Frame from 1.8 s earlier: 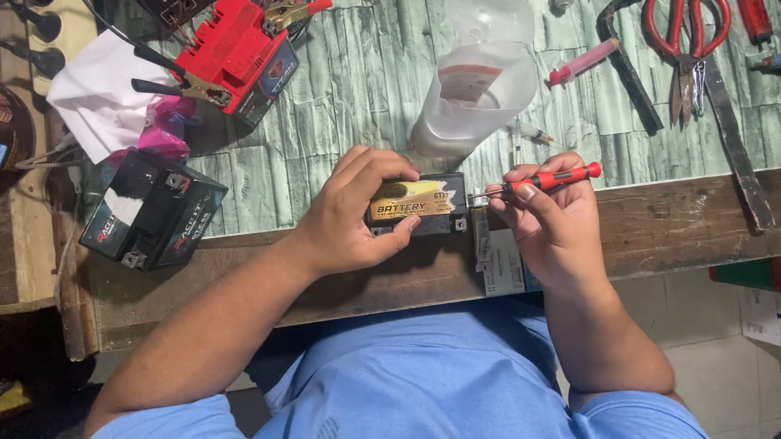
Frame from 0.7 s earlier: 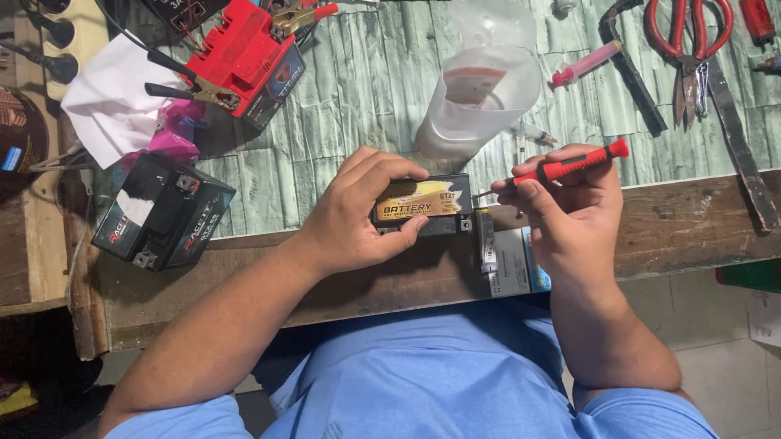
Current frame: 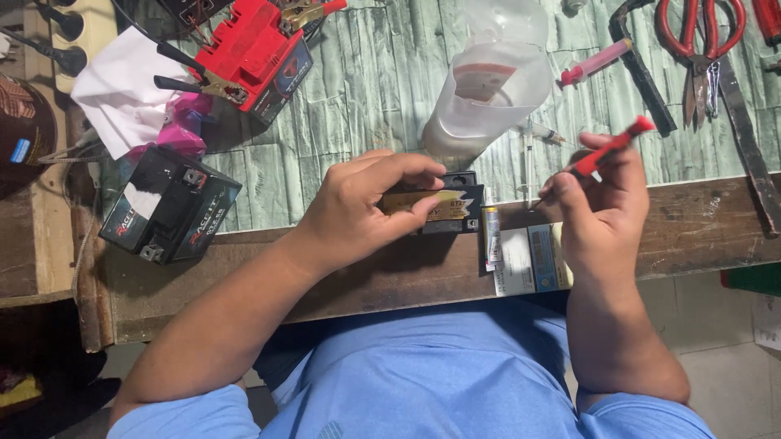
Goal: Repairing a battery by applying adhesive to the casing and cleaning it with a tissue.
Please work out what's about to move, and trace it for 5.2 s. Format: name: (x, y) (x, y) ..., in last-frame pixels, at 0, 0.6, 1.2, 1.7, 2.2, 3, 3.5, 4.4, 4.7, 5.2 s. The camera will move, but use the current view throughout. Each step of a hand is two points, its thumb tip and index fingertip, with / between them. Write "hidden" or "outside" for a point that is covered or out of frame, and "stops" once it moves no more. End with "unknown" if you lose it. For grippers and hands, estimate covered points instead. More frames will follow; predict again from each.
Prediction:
red and black precision screwdriver: (592, 160) (518, 178) (481, 146) stops
battery cover with gold label: (427, 201) (328, 173) (346, 148) stops
yellow T-7000 glue tube: (492, 237) (492, 237) (489, 234) (550, 243) (437, 199) (441, 165) (449, 174) (447, 174) (449, 177) (444, 173)
small white glue cap: (488, 195) (488, 195) (484, 195) (505, 216) (375, 199) (384, 169) (396, 176) (386, 185) (391, 185) (387, 177)
left hand: (434, 198)/(438, 172) (319, 164)/(326, 156) (328, 178)/(330, 159) (405, 194)/(392, 177) (388, 207)/(395, 198) (400, 185)/(403, 187) (404, 202)/(411, 186) (412, 223)/(399, 199) (400, 204)/(388, 210) (399, 198)/(391, 194)
right hand: (562, 172)/(586, 142) (528, 203)/(530, 189) (496, 288)/(490, 260) (553, 271)/(613, 276) (482, 207)/(487, 177) (506, 170)/(476, 176) (497, 186)/(469, 197) (503, 183)/(474, 199) (503, 185)/(475, 199) (503, 187)/(472, 194)

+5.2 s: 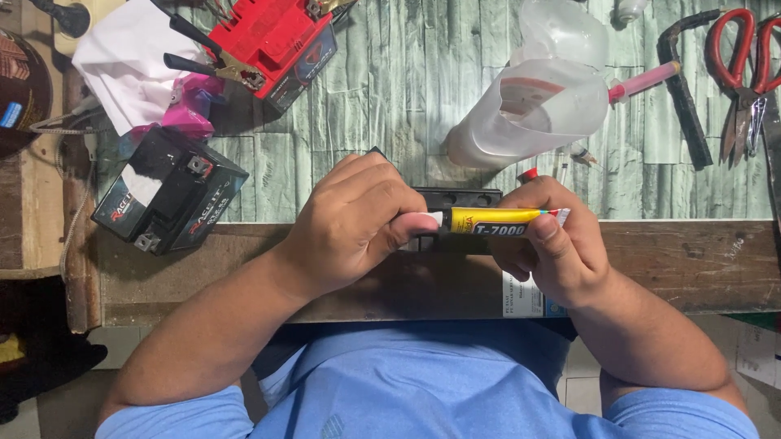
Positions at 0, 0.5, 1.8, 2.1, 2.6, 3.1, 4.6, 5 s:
yellow T-7000 glue tube: (500, 223) (494, 224) (535, 214) (524, 215) (521, 217) (503, 213) (458, 204) (456, 205)
small white glue cap: (433, 219) (420, 221) hidden hidden (385, 194) (371, 168) (392, 175) (392, 176)
left hand: (428, 224)/(417, 214) (440, 234)/(417, 211) (397, 204)/(418, 203) (418, 223)/(416, 210) (373, 201)/(412, 209) (408, 237)/(377, 186) (413, 268)/(397, 188) (413, 269)/(397, 189)
right hand: (541, 221)/(502, 220) (550, 221)/(524, 233) (609, 210)/(570, 227) (595, 212)/(561, 228) (589, 214)/(556, 230) (563, 222)/(538, 231) (492, 209)/(494, 214) (487, 207)/(497, 220)

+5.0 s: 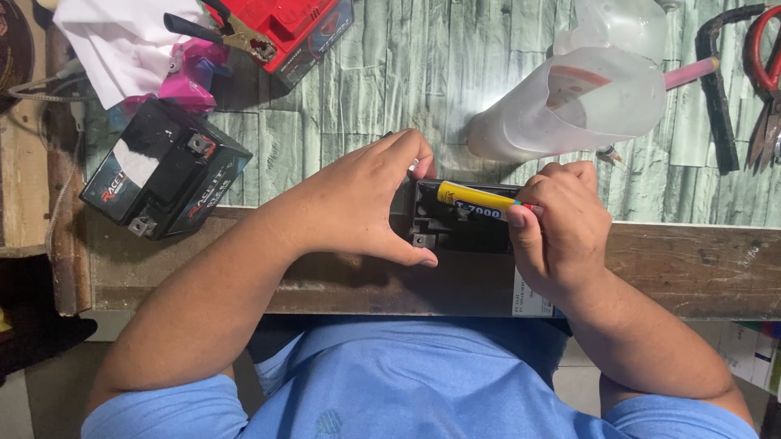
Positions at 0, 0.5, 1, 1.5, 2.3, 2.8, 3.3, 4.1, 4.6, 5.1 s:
yellow T-7000 glue tube: (481, 202) (481, 201) (483, 201) (485, 202) (579, 220) (595, 213) (547, 214) (506, 208) stops
right hand: (518, 209)/(523, 221) (518, 205)/(521, 220) (517, 204)/(523, 219) (515, 201)/(528, 223) (646, 215)/(629, 230) (633, 196)/(617, 197) (605, 202)/(591, 203) (530, 203)/(534, 196) (530, 203)/(543, 202) (539, 200)/(545, 197)

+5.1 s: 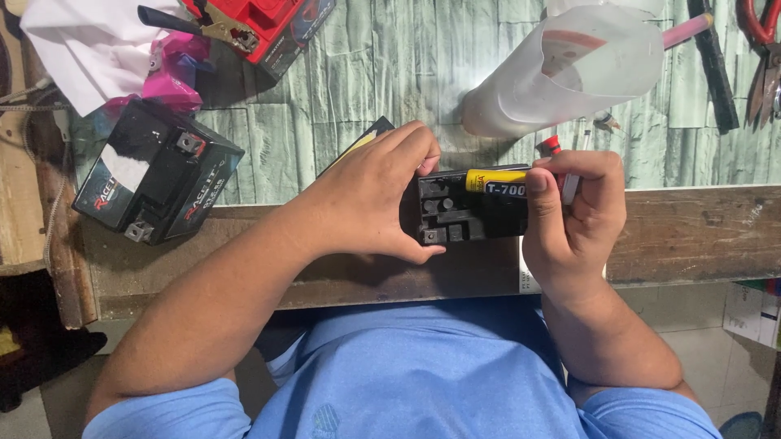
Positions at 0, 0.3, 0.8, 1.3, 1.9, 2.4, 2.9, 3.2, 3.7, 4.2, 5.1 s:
yellow T-7000 glue tube: (509, 183) (511, 182) (512, 182) (516, 183) (524, 183) (528, 183) (532, 183) (537, 184) (548, 184) (546, 183) (554, 181)
right hand: (539, 172)/(546, 169) (548, 169)/(551, 165) (549, 171)/(562, 165) (553, 171)/(571, 167) (561, 170)/(579, 173) (568, 170)/(587, 175) (571, 168)/(588, 175) (578, 174)/(596, 172) (591, 171)/(610, 169) (584, 171)/(606, 168) (594, 167)/(618, 175)

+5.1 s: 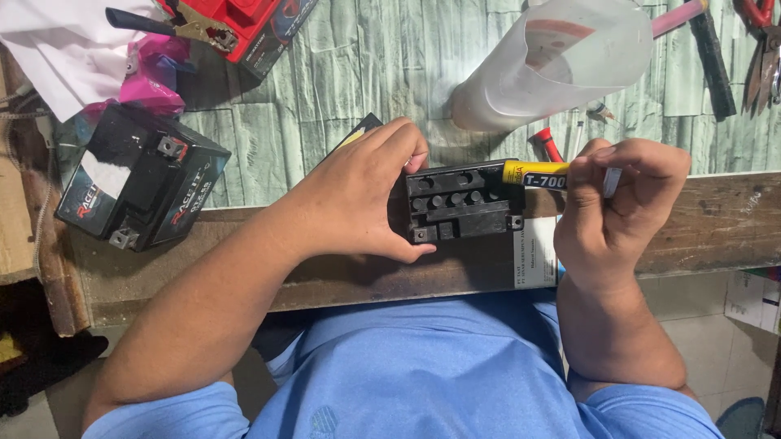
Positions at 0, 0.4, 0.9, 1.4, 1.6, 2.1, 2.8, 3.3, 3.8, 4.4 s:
yellow T-7000 glue tube: (545, 176) (549, 174) (555, 174) (561, 173) (561, 174) (580, 178) (580, 175) (582, 174) (584, 177) (578, 189)
right hand: (586, 160)/(610, 169) (589, 161)/(617, 169) (596, 158)/(624, 169) (604, 155)/(630, 169) (605, 157)/(631, 170) (630, 160)/(656, 163) (624, 163)/(645, 163) (627, 163)/(651, 165) (629, 158)/(652, 174) (611, 176)/(622, 205)

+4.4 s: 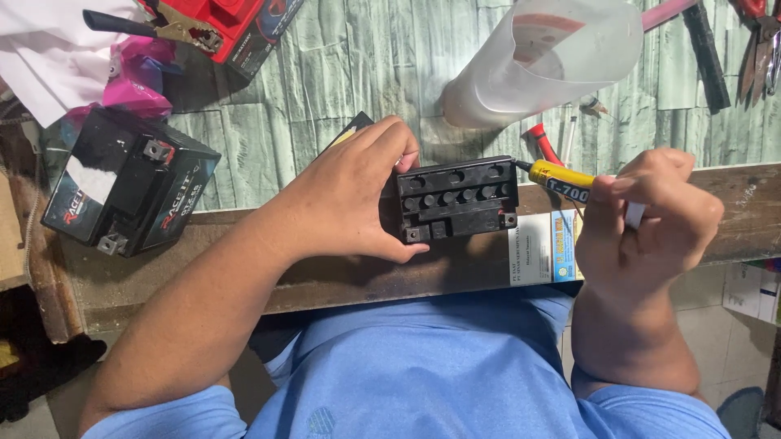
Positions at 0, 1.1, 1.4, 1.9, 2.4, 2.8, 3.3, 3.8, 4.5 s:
yellow T-7000 glue tube: (571, 185) (577, 216) (542, 208) (475, 243) (542, 225) (460, 243) (434, 237) (425, 236) (421, 236)
left hand: (421, 256)/(398, 175) (422, 264)/(398, 175) (418, 266)/(392, 175) (417, 265)/(391, 174) (417, 264)/(392, 174) (416, 266)/(389, 173) (407, 261)/(390, 173) (396, 249)/(389, 174) (409, 255)/(391, 174)
right hand: (604, 172)/(616, 200) (629, 238)/(640, 219) (538, 229)/(584, 210) (496, 278)/(508, 263) (553, 229)/(574, 251) (476, 266)/(479, 263) (450, 270)/(444, 260) (435, 264)/(433, 259) (436, 264)/(432, 256)

